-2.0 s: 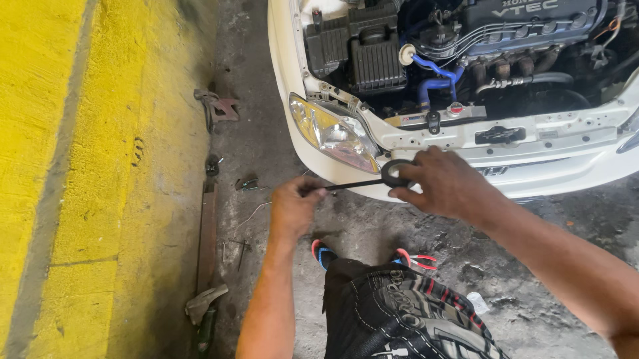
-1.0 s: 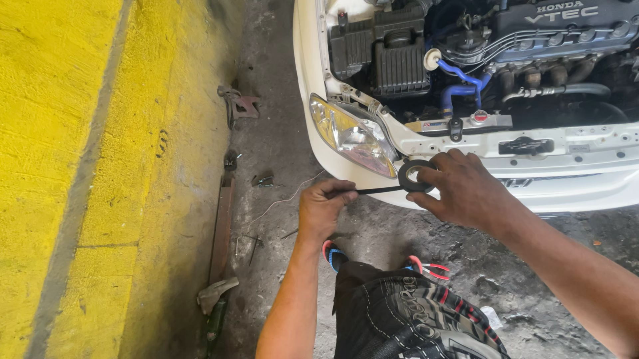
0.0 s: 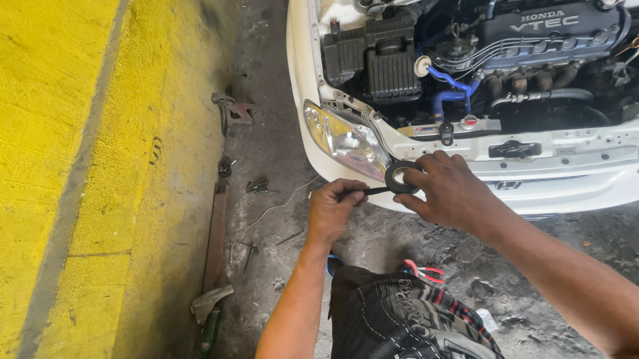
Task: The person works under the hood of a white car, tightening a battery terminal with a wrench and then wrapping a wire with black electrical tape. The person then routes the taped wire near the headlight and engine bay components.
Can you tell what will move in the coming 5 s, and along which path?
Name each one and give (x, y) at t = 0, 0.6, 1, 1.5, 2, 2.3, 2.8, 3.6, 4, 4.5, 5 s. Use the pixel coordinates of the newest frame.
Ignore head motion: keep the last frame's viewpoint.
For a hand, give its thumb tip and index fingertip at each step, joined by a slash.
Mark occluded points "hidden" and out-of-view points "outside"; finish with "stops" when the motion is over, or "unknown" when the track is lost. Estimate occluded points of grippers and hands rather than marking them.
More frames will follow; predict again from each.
roll of black electrical tape: (402, 177) (397, 177) (404, 177) (435, 178) (429, 176) (426, 176) (424, 175) (418, 175) (412, 175) (409, 176) (407, 176)
short wire wrapped in black tape: (350, 193) (356, 193) (333, 187) (308, 187) (318, 194) (322, 197) (328, 198) (338, 193) (346, 193) (352, 194) (361, 190)
left hand: (362, 193)/(364, 186) (373, 197)/(369, 188) (348, 189)/(345, 188) (320, 186)/(316, 176) (330, 195)/(328, 186) (338, 198)/(336, 189) (346, 199)/(342, 190) (355, 196)/(351, 187) (362, 196)/(359, 185) (370, 195)/(364, 185) (381, 190)/(376, 182)
right hand: (400, 202)/(410, 183) (394, 203)/(401, 180) (408, 207)/(411, 188) (437, 202)/(437, 182) (433, 198)/(433, 177) (431, 198)/(430, 176) (430, 197)/(429, 175) (423, 198)/(420, 175) (417, 198)/(416, 175) (414, 199)/(413, 176) (408, 196)/(408, 175)

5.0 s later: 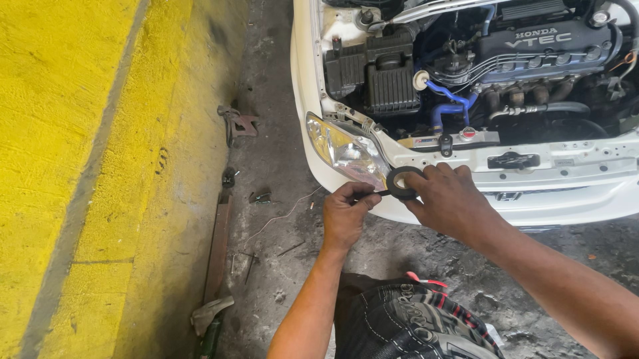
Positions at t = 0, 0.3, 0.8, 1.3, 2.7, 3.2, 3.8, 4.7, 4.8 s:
roll of black electrical tape: (404, 182) (436, 170) (435, 172) (425, 171) (409, 179) (402, 184) (397, 185) (447, 164) (445, 163)
short wire wrapped in black tape: (360, 196) (304, 189) (319, 192) (328, 193) (349, 200) (356, 201) (362, 199) (306, 194) (309, 196)
left hand: (380, 197)/(375, 188) (319, 186)/(317, 180) (337, 196)/(330, 183) (346, 197)/(339, 187) (365, 200)/(362, 191) (370, 198)/(369, 190) (376, 198)/(376, 190) (319, 196)/(316, 186) (326, 198)/(318, 188)
right hand: (405, 202)/(406, 182) (437, 186)/(438, 176) (437, 186)/(438, 171) (428, 186)/(427, 169) (415, 198)/(412, 180) (406, 201)/(405, 185) (404, 203)/(402, 187) (454, 182)/(455, 166) (452, 180)/(453, 164)

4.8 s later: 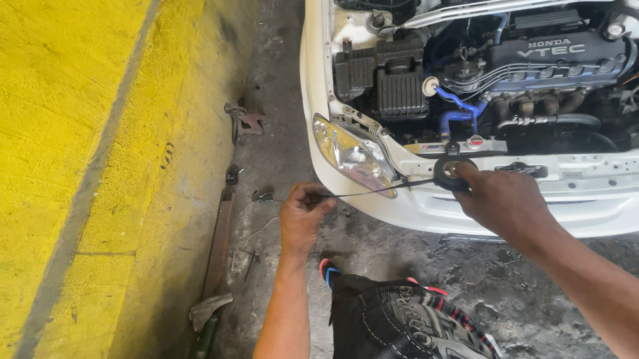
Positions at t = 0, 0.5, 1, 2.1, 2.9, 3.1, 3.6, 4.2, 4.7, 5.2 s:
roll of black electrical tape: (453, 173) (447, 174) (441, 177) (422, 184) (407, 191) (404, 191) (398, 190) (443, 178) (435, 171) (428, 168)
short wire wrapped in black tape: (315, 198) (322, 202) (330, 203) (344, 203) (351, 206) (360, 206) (364, 202) (286, 196) (317, 197) (330, 195)
left hand: (332, 202)/(324, 191) (338, 203)/(333, 194) (348, 205)/(341, 195) (355, 204)/(358, 194) (365, 207)/(363, 196) (375, 209)/(370, 198) (383, 205)/(376, 195) (297, 196)/(294, 187) (325, 198)/(324, 188) (337, 197)/(339, 188)
right hand: (460, 190)/(461, 174) (455, 191)/(452, 173) (450, 196)/(447, 175) (428, 203)/(430, 188) (415, 211)/(414, 194) (411, 212)/(411, 194) (405, 207)/(407, 194) (442, 200)/(450, 187) (436, 190)/(441, 175) (430, 186)/(435, 171)

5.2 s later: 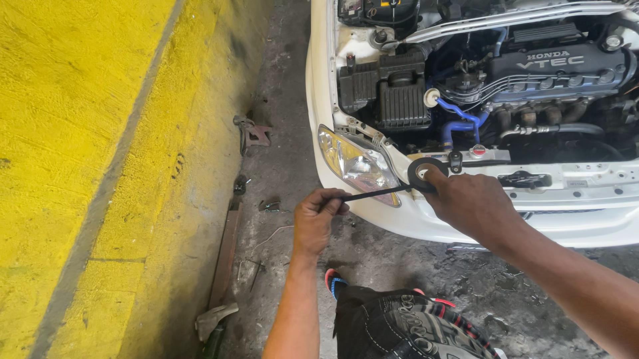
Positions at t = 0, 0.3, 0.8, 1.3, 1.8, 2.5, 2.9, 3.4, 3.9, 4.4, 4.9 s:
roll of black electrical tape: (426, 175) (424, 175) (420, 176) (417, 188) (408, 173) (361, 122) (348, 110) (359, 78) (370, 70) stops
short wire wrapped in black tape: (332, 200) (333, 200) (343, 196) (359, 206) (375, 180) (340, 116) (336, 112) (265, 174) (286, 191) (313, 137) hidden
left hand: (340, 202)/(341, 194) (348, 201)/(343, 192) (358, 197)/(353, 189) (371, 206)/(370, 194) (380, 179)/(381, 174) (347, 118)/(347, 115) (340, 116)/(339, 112) (273, 173)/(269, 174) (295, 187)/(291, 187) (321, 138)/(319, 137) (367, 130)/(374, 95)
right hand: (428, 191)/(433, 177) (423, 193)/(431, 182) (420, 196)/(426, 184) (416, 206)/(422, 192) (398, 183)/(409, 175) (344, 123)/(361, 114) (339, 109)/(342, 103) (349, 80)/(357, 73) (365, 51)/(367, 49) (433, 185)/(446, 191) (407, 155)/(402, 157)

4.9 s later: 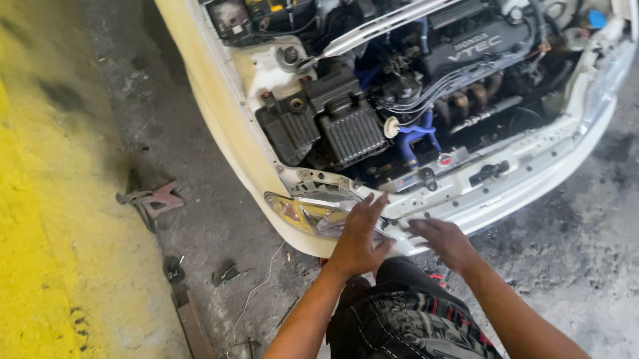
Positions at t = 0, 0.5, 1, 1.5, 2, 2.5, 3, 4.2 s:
left hand: (389, 240)/(381, 197) (388, 228)/(404, 211) (385, 182)/(380, 178) (375, 179)/(375, 183) (376, 176)/(379, 179) (370, 176)/(376, 176) (373, 173)/(370, 175) (377, 170)/(373, 176)
right hand: (423, 229)/(411, 226) (419, 190)/(413, 191) (430, 159)/(426, 160) (395, 165)/(394, 166) (385, 173)/(383, 172) (378, 177)/(376, 176) (379, 179)/(374, 182) (375, 180)/(380, 180)

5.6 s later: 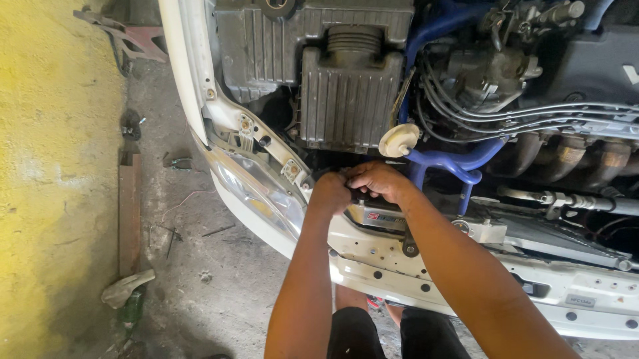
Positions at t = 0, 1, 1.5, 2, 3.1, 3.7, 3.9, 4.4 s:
left hand: (350, 195)/(346, 188) (348, 181)/(338, 175) (345, 192)/(340, 178) (347, 209)/(343, 187) (346, 175)/(330, 168) (349, 177)/(336, 171) (355, 192)/(343, 176) (345, 181)/(342, 182)

